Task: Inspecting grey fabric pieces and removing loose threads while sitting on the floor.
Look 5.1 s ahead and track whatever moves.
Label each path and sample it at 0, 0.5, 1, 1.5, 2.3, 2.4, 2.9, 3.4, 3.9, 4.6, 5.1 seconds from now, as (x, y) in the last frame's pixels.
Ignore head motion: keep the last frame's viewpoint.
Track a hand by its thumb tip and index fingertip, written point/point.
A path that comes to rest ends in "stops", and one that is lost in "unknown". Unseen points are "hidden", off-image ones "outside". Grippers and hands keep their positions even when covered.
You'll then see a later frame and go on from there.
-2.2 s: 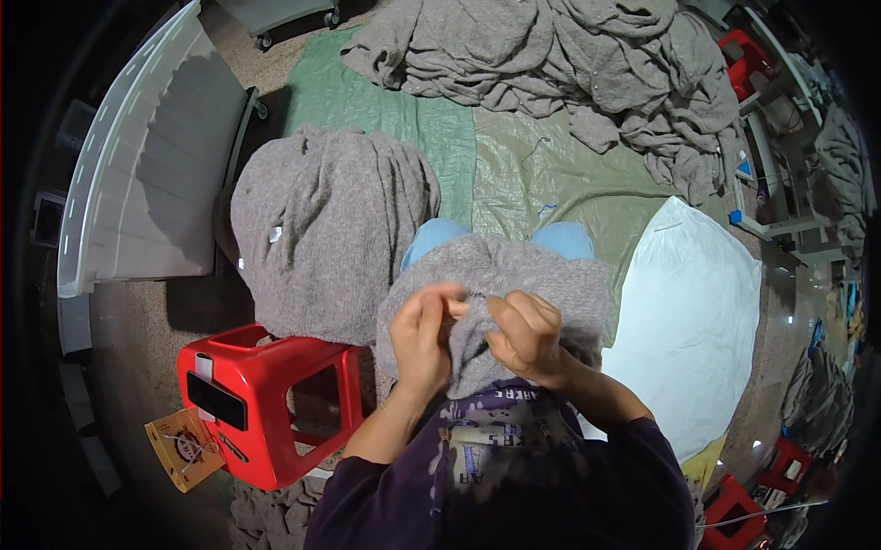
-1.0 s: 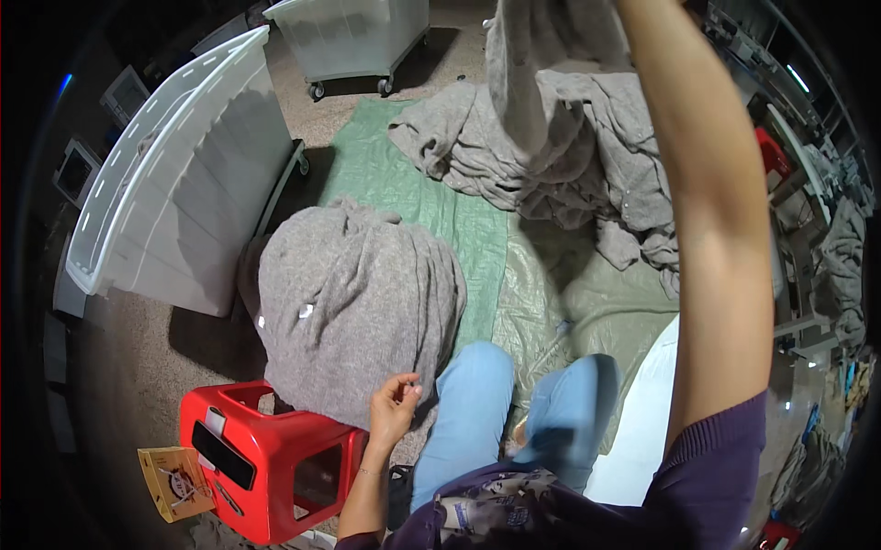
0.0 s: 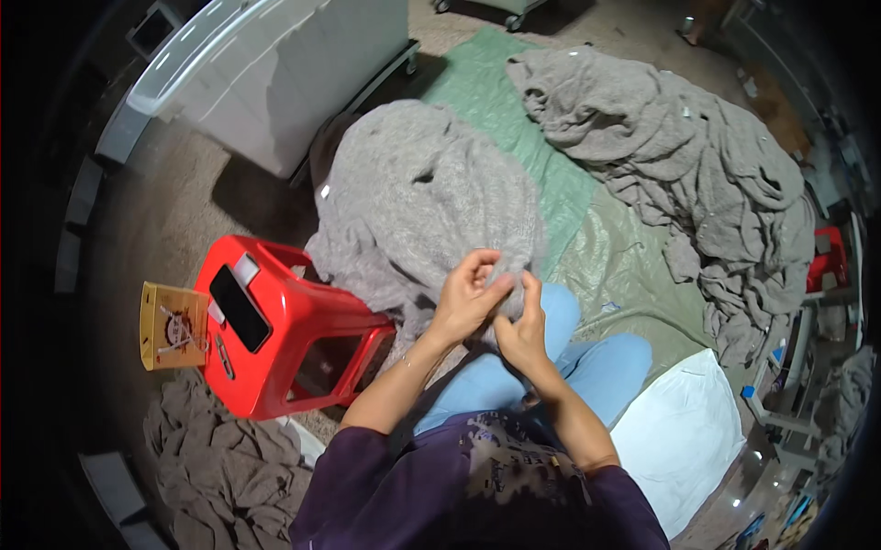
grey knit garment: (434, 213) (491, 299) outside (554, 354) (568, 372) (567, 370) (653, 397) (650, 396) (541, 401) (557, 409) (543, 395)
left hand: (504, 287)/(495, 264) (477, 309)/(475, 281) (515, 459)/(531, 410) (494, 349)/(497, 336) (598, 332)/(602, 320) (601, 334)/(604, 321) (684, 306)/(685, 294) (503, 500)/(573, 384) (466, 282)/(475, 280) (522, 336)/(525, 321) (528, 372)/(543, 363)
right hand: (489, 314)/(515, 271) (602, 348)/(604, 303) (732, 529)/(755, 501) (642, 379)/(656, 377) (647, 395)/(651, 404) (620, 386)/(613, 408) (733, 393)/(744, 393) unknown

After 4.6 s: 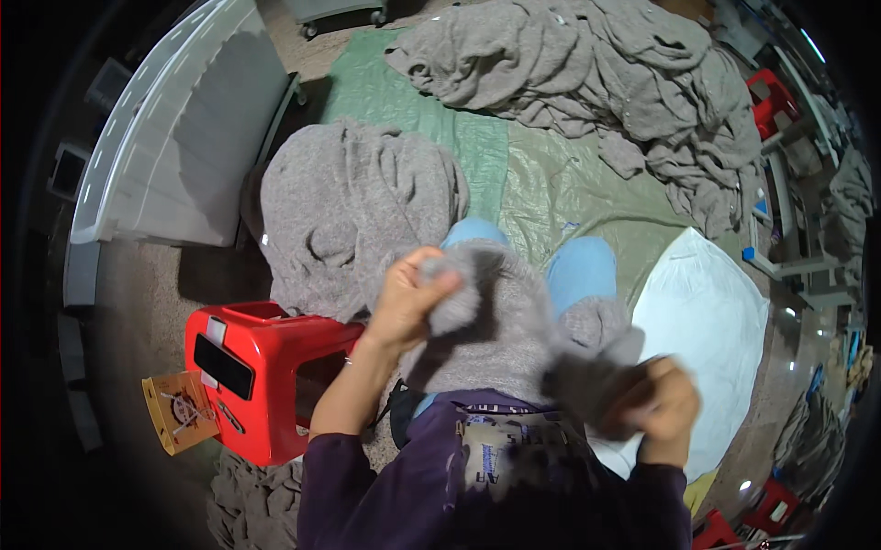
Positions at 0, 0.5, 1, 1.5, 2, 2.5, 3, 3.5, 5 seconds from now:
grey knit garment: (502, 327) (503, 326) (503, 323) (503, 319) (503, 319) (500, 320) (502, 313) (509, 318) (520, 316)
left hand: (453, 275)/(452, 261) (487, 311)/(498, 296) (486, 306)/(489, 293) (483, 286)/(481, 279) (484, 294)/(482, 291) (480, 308)/(480, 294) (483, 310)/(489, 299) (478, 301)/(477, 294) (519, 289)/(514, 277)
right hand: (618, 418)/(613, 409) (515, 314)/(516, 290) (517, 313)/(511, 302) (510, 313)/(505, 292) (510, 314)/(504, 299) (508, 318)/(513, 313) (502, 317)/(508, 311) (580, 267)/(583, 253) (528, 281)/(533, 279)

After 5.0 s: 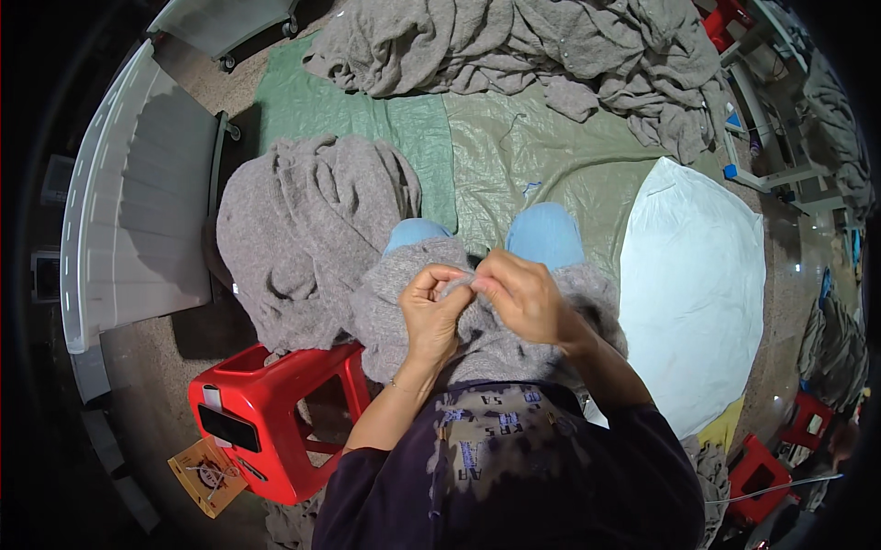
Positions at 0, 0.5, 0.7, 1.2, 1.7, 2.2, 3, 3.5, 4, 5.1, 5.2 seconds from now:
grey knit garment: (482, 319) (498, 321) (501, 319) (482, 320) (476, 323) (474, 313) (479, 320) stops
left hand: (477, 288)/(467, 277) (432, 283)/(431, 270) (427, 277)/(436, 273) (466, 292)/(466, 285) (461, 314)/(462, 305) (455, 309)/(465, 284) (467, 301)/(462, 291) (463, 290)/(454, 283) (450, 305)/(449, 288) (429, 284)/(434, 283) (431, 284)/(437, 284)
right hand: (481, 282)/(486, 278) (561, 284)/(562, 268) (583, 277)/(580, 263) (497, 314)/(488, 305) (498, 317)/(486, 299) (494, 306)/(490, 295) (475, 279)/(476, 282) (476, 282)/(475, 273) (474, 301)/(465, 290) (543, 313)/(527, 300) (535, 317)/(518, 306)

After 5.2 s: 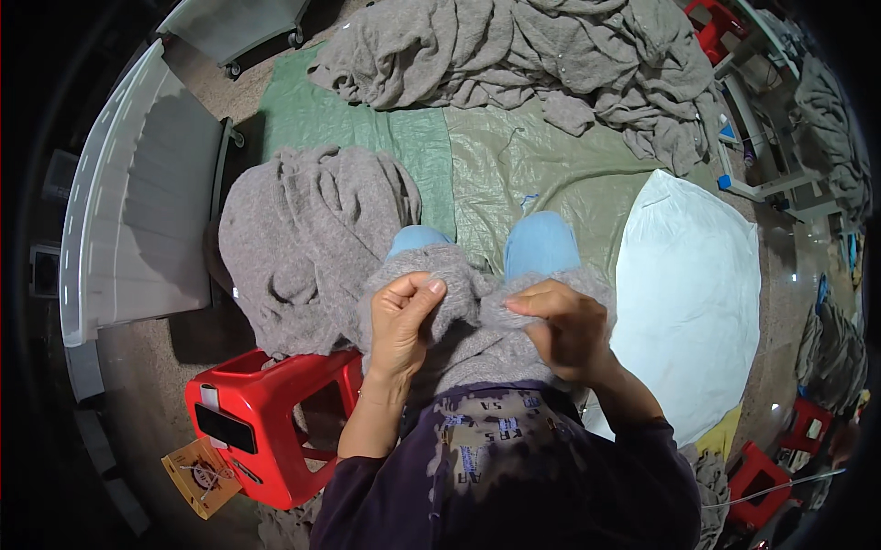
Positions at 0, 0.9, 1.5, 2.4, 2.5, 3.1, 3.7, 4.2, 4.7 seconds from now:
left hand: (433, 285)/(438, 285) (467, 301)/(461, 291) (461, 320)/(458, 312) (449, 319)/(450, 302) (448, 320)/(451, 303) (446, 318)/(448, 305) (444, 317)/(452, 306) (454, 324)/(458, 312) (452, 318)/(453, 294)
right hand: (533, 317)/(517, 305) (491, 313)/(481, 297) (494, 330)/(486, 315) (490, 320)/(491, 311) (490, 319)/(491, 311) (473, 323)/(471, 307) (487, 314)/(481, 293) (484, 317)/(478, 297) (487, 313)/(475, 304)

